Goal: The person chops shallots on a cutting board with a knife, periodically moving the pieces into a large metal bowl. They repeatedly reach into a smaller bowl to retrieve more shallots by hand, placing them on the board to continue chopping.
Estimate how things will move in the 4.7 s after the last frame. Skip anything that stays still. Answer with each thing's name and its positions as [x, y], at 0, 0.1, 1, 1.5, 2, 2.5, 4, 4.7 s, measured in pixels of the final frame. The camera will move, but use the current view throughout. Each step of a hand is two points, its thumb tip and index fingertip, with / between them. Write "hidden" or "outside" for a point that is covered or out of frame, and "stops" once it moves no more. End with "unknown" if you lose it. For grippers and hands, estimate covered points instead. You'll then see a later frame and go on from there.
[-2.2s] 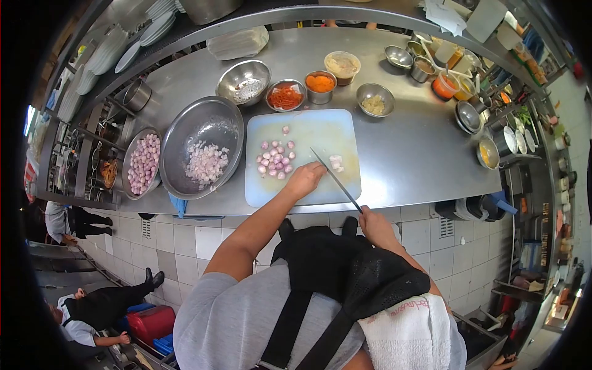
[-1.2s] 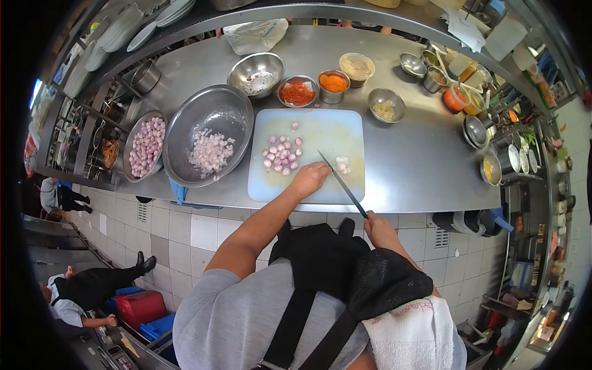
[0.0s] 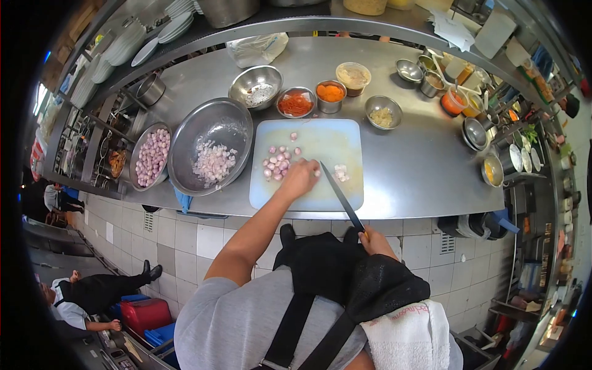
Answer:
peeled shallot: [317, 172] [325, 184] [327, 184] [329, 182] [330, 181] [328, 182] stops
left hand: [315, 174]/[316, 167] [324, 186]/[325, 179] [323, 188]/[326, 185] [325, 186]/[329, 183] [326, 187]/[328, 184] [325, 187]/[328, 184] [325, 188]/[326, 185] [326, 185]/[324, 180]

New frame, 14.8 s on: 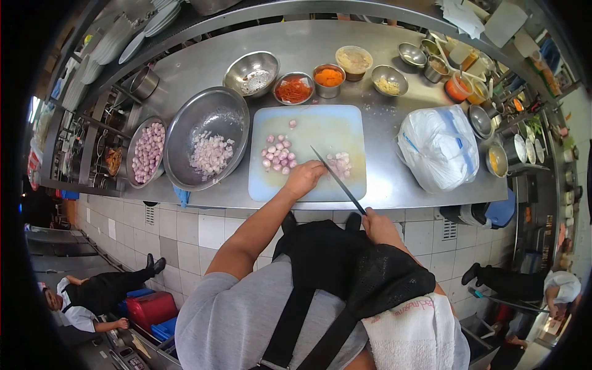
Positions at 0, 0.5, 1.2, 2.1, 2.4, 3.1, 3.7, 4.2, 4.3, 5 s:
peeled shallot: hidden hidden hidden hidden hidden hidden [296, 122] [322, 177] stops
left hand: [320, 172]/[325, 170] [322, 173]/[324, 171] [320, 174]/[322, 172] [320, 174]/[323, 171] [320, 174]/[322, 171] [320, 174]/[322, 171] [298, 124]/[299, 115] [323, 181]/[322, 174] [323, 182]/[323, 176] [320, 180]/[324, 178]

